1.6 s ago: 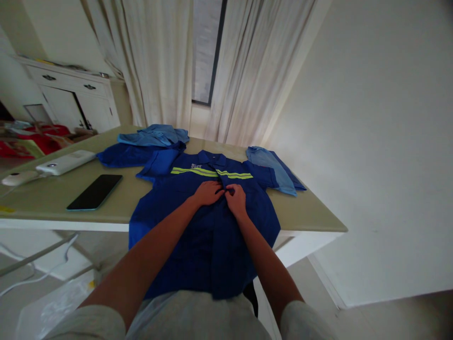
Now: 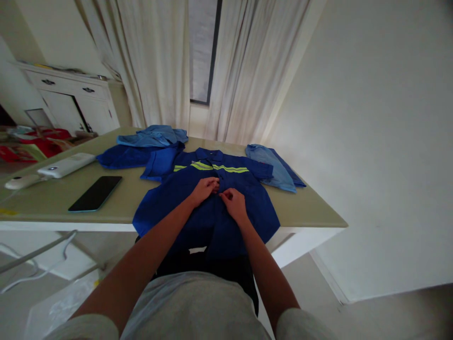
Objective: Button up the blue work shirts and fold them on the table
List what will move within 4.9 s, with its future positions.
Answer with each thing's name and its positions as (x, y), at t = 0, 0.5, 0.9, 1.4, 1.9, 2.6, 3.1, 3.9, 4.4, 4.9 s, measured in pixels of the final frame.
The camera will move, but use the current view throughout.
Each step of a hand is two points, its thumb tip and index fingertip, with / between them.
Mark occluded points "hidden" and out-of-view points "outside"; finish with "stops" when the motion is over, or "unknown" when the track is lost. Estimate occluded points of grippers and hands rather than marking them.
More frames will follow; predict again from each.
dark blue work shirt with yellow reflective stripe: (212, 197) (212, 191) (211, 189) stops
left hand: (218, 184)/(222, 184) (217, 188)/(222, 183) (221, 186)/(217, 194) (220, 182)/(216, 189) (219, 181)/(215, 189) (222, 187)/(213, 194) (223, 186)/(212, 194) unknown
right hand: (221, 194)/(222, 196) (212, 209)/(211, 200) (215, 204)/(218, 207) (216, 209)/(216, 207) (217, 205)/(215, 208) stops

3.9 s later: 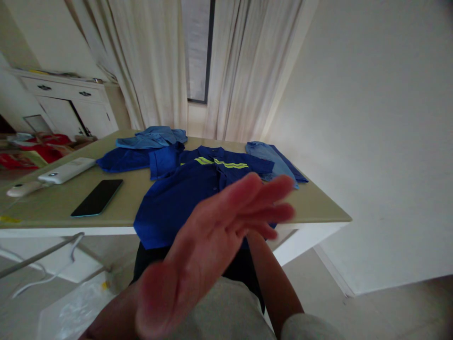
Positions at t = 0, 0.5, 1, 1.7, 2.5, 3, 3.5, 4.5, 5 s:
dark blue work shirt with yellow reflective stripe: (211, 187) (211, 187) (211, 187) (214, 192) (214, 197) (214, 196) (216, 195) (220, 191) (219, 185)

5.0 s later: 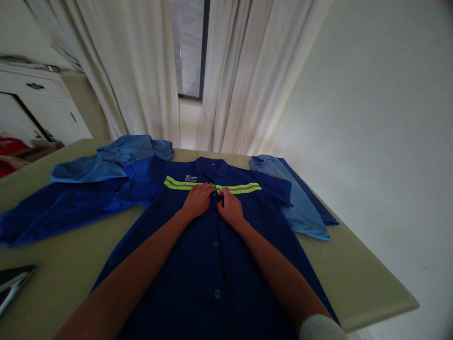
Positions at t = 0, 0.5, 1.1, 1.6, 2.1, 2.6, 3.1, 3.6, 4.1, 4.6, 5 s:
left hand: (208, 196)/(214, 189) (211, 194)/(217, 193) (225, 201)/(223, 202) (223, 199)/(222, 203) (219, 199)/(219, 203) (219, 198)/(221, 196) (213, 195)/(213, 194) stops
right hand: (221, 201)/(218, 193) (222, 199)/(221, 195) (225, 193)/(227, 191) (226, 192)/(226, 190) (232, 191)/(227, 191) (225, 192)/(223, 195) (225, 192)/(224, 196) (220, 191)/(220, 195) (219, 195)/(218, 195) stops

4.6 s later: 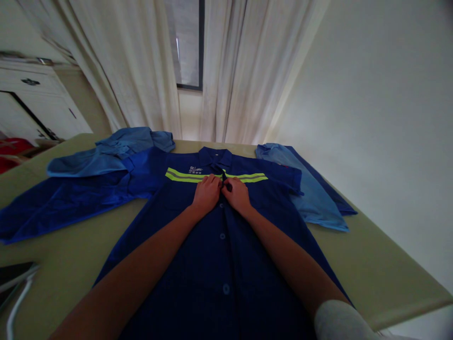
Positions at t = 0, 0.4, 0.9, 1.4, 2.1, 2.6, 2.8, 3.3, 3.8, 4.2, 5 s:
left hand: (219, 185)/(221, 186) (219, 185)/(220, 185) (219, 184)/(221, 185) (221, 185)/(221, 185) (219, 184)/(221, 180) (220, 188)/(222, 185) (221, 187)/(221, 187) (221, 189)/(225, 182) (221, 186)/(220, 187) (219, 204)/(220, 204) (221, 202)/(220, 205)
right hand: (224, 187)/(223, 185) (225, 187)/(222, 185) (224, 186)/(223, 185) (224, 187)/(222, 186) (223, 184)/(223, 185) (223, 183)/(222, 186) (223, 183)/(222, 185) (226, 186)/(224, 183) (227, 206)/(225, 202) (225, 200)/(224, 199) (225, 202)/(224, 204)

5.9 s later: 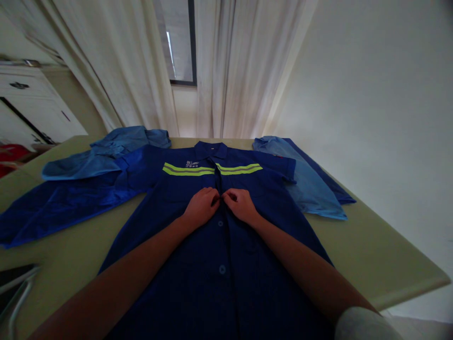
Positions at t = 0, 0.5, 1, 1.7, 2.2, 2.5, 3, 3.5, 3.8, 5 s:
dark blue work shirt with yellow reflective stripe: (219, 210) (220, 210) (219, 209) (220, 210) (220, 208) (220, 208) (219, 199) stops
left hand: (217, 200)/(218, 202) (218, 198)/(219, 197) (219, 197)/(221, 197) (216, 199)/(219, 197) (218, 200)/(218, 198) (220, 200)/(219, 198) (221, 187)/(222, 184) (219, 214)/(220, 212) (221, 212)/(222, 213) (219, 216)/(225, 209)
right hand: (224, 196)/(222, 201) (223, 199)/(220, 198) (222, 200)/(219, 199) (221, 199)/(220, 198) (220, 197)/(220, 196) (223, 194)/(223, 195) (234, 208)/(229, 203) (228, 210)/(226, 210) (227, 212)/(225, 213) (227, 215)/(225, 213)

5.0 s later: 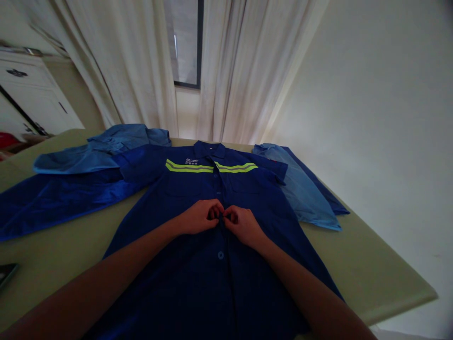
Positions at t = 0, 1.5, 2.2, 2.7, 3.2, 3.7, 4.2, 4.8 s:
left hand: (217, 220)/(223, 214) (221, 219)/(220, 217) (220, 196)/(222, 191) (224, 243)/(223, 235) (223, 238)/(225, 232) (220, 238)/(223, 239) (218, 240)/(218, 238) (218, 240)/(222, 239)
right hand: (225, 220)/(223, 218) (225, 217)/(224, 219) (221, 235)/(225, 223) (232, 233)/(230, 233) (231, 237)/(226, 236) (238, 228)/(228, 235) (236, 230)/(228, 237) (229, 241)/(230, 237)

